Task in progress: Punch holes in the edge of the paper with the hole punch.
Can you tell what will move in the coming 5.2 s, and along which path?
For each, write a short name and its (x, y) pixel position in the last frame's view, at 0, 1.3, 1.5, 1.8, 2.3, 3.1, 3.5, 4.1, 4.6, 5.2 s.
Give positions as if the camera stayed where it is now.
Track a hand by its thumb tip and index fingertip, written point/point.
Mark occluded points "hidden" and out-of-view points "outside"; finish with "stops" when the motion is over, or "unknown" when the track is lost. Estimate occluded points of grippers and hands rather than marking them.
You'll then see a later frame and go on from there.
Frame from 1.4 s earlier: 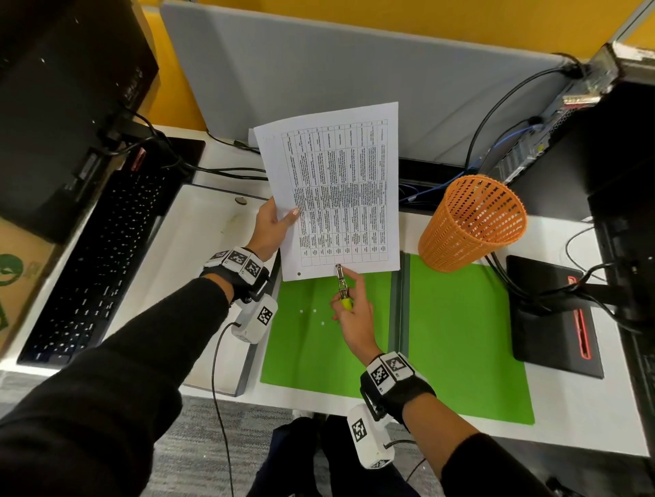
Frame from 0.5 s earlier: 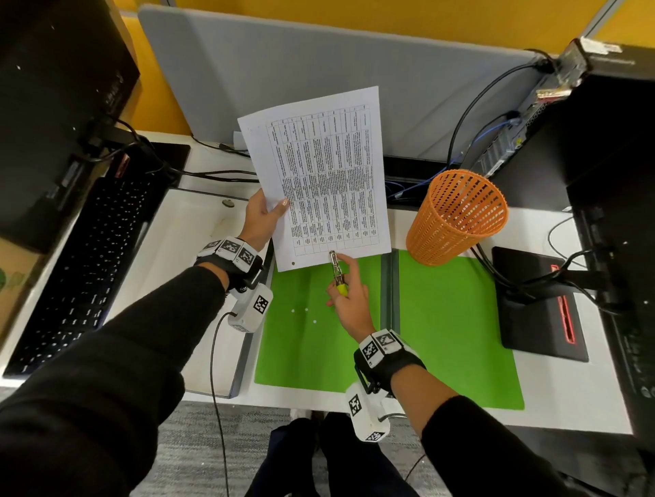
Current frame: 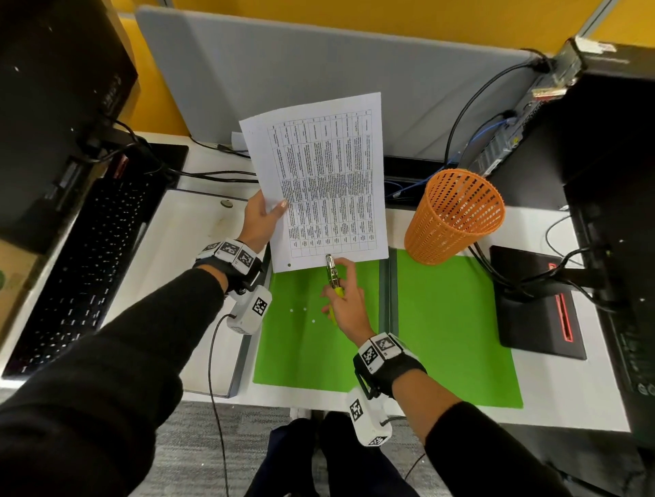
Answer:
printed white paper: (321, 184) (306, 176) (307, 178) (307, 178) (311, 180) (313, 181) (312, 183) (311, 182) (314, 187) (319, 192)
hole punch with yellow-green handles: (337, 285) (360, 271) (359, 272) (361, 272) (362, 273) (364, 277) (364, 276) (368, 283) (443, 309) hidden
left hand: (285, 205)/(282, 190) (271, 198)/(267, 189) (270, 198)/(267, 187) (271, 198)/(267, 187) (275, 199)/(271, 188) (278, 199)/(273, 185) (275, 199)/(272, 186) (273, 199)/(269, 184) (278, 202)/(275, 188) (282, 207)/(281, 194)
right hand: (329, 287)/(333, 260) (350, 274)/(354, 269) (351, 274)/(354, 270) (349, 275)/(348, 281) (353, 279)/(350, 285) (355, 283)/(362, 267) (358, 281)/(359, 248) (360, 287)/(366, 259) (433, 313)/(449, 309) (427, 274)/(418, 277)

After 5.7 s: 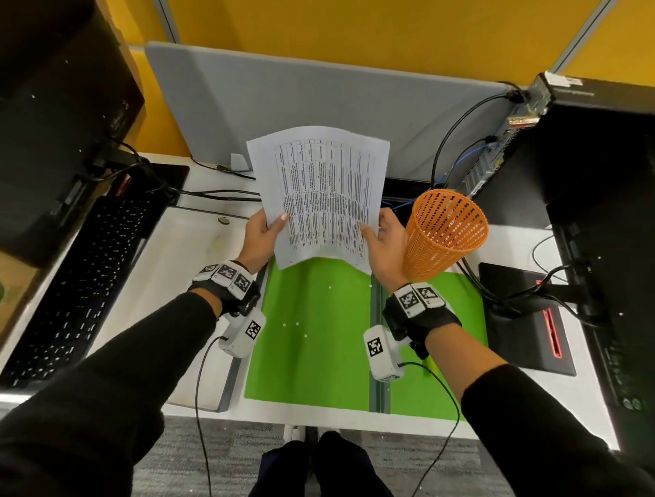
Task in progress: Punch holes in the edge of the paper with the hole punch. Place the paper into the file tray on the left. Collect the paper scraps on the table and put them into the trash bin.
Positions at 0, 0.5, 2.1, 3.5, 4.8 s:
printed white paper: (321, 199) (326, 222) (199, 300) (199, 294) (199, 294)
left hand: (284, 218)/(286, 207) (288, 237)/(290, 225) (151, 308)/(156, 302) (338, 311)/(335, 268) (337, 312)/(334, 271)
right hand: (364, 226)/(366, 213) (366, 242)/(364, 233) (230, 303)/(235, 303) (371, 290)/(373, 285) (389, 298)/(375, 282)

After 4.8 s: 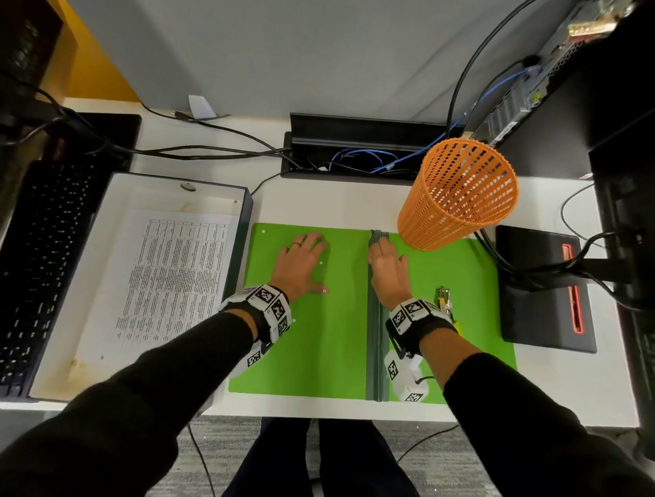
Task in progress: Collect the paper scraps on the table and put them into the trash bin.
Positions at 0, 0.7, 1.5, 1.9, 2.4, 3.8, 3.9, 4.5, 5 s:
left hand: (329, 291)/(325, 243) (319, 267)/(322, 260) (315, 264)/(319, 262) (309, 255)/(311, 256) (319, 268)/(318, 265) (319, 264)/(316, 267) (319, 264)/(315, 269) (311, 261)/(310, 262) (320, 266)/(320, 262)
right hand: (389, 272)/(372, 254) (394, 278)/(375, 262) (388, 273)/(375, 263) (389, 275)/(375, 262) (390, 279)/(375, 264) stops

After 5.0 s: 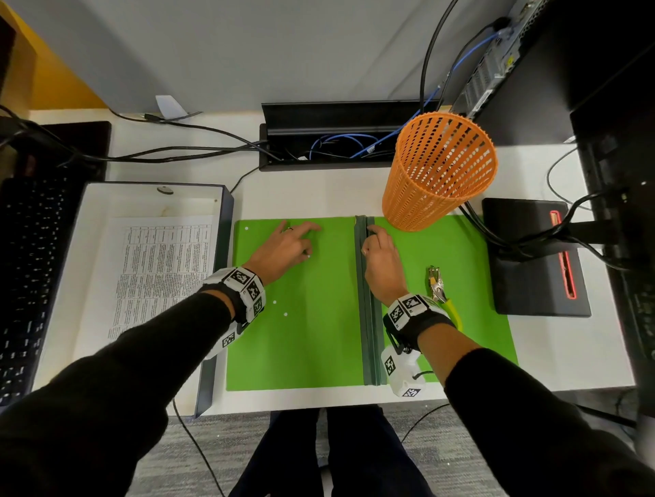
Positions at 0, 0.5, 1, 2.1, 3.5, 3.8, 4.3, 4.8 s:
left hand: (307, 257)/(307, 253) (304, 257)/(304, 259) (302, 254)/(299, 258) (442, 115)/(442, 117) (441, 144)/(437, 143) (434, 148)/(435, 141) (432, 153)/(433, 146) (288, 223)/(299, 217)
right hand: (380, 263)/(365, 253) (376, 260)/(364, 253) (377, 262)/(364, 253) (455, 142)/(447, 140) (457, 166)/(462, 161) (454, 171)/(461, 162) (458, 152)/(459, 160) (333, 195)/(329, 198)

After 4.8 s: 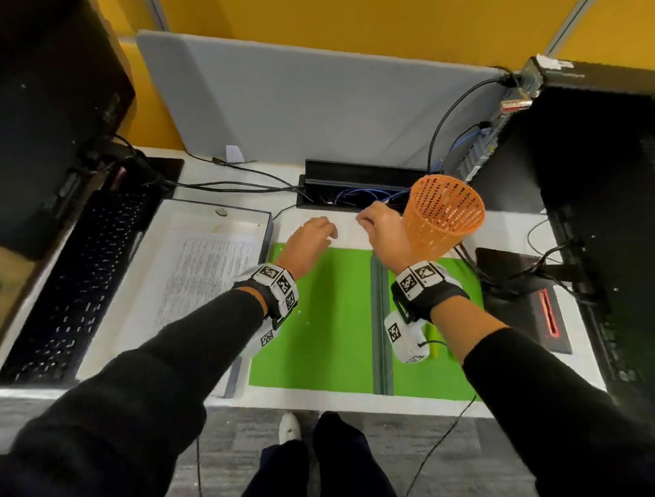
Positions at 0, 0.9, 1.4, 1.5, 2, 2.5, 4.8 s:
left hand: (324, 241)/(332, 238) (282, 320)/(283, 302) (282, 321)/(283, 303) (282, 322)/(282, 305) (280, 314)/(283, 307) (280, 309)/(285, 303) (417, 171)/(414, 174)
right hand: (362, 222)/(358, 225) (305, 327)/(306, 323) (311, 328)/(309, 326) (317, 330)/(310, 328) (332, 325)/(316, 321) (310, 326)/(311, 323) (450, 188)/(448, 192)

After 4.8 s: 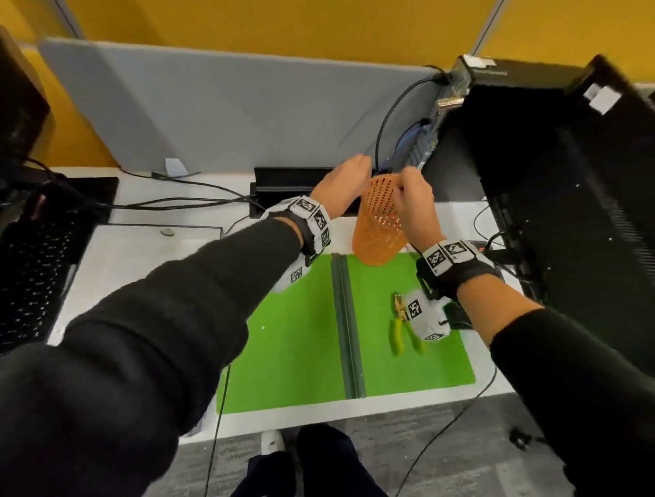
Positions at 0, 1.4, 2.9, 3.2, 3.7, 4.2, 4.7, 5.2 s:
left hand: (363, 175)/(360, 177) (260, 237)/(277, 224) (248, 309)/(242, 285) (251, 309)/(242, 285) (247, 313)/(242, 292) (256, 325)/(258, 314) (261, 329)/(263, 325) (255, 327)/(265, 311)
right hand: (397, 189)/(395, 193) (308, 219)/(307, 223) (238, 269)/(238, 267) (239, 265)/(239, 267) (252, 271)/(240, 260) (289, 285)/(270, 277) (305, 294)/(287, 285) (304, 294)/(287, 285)

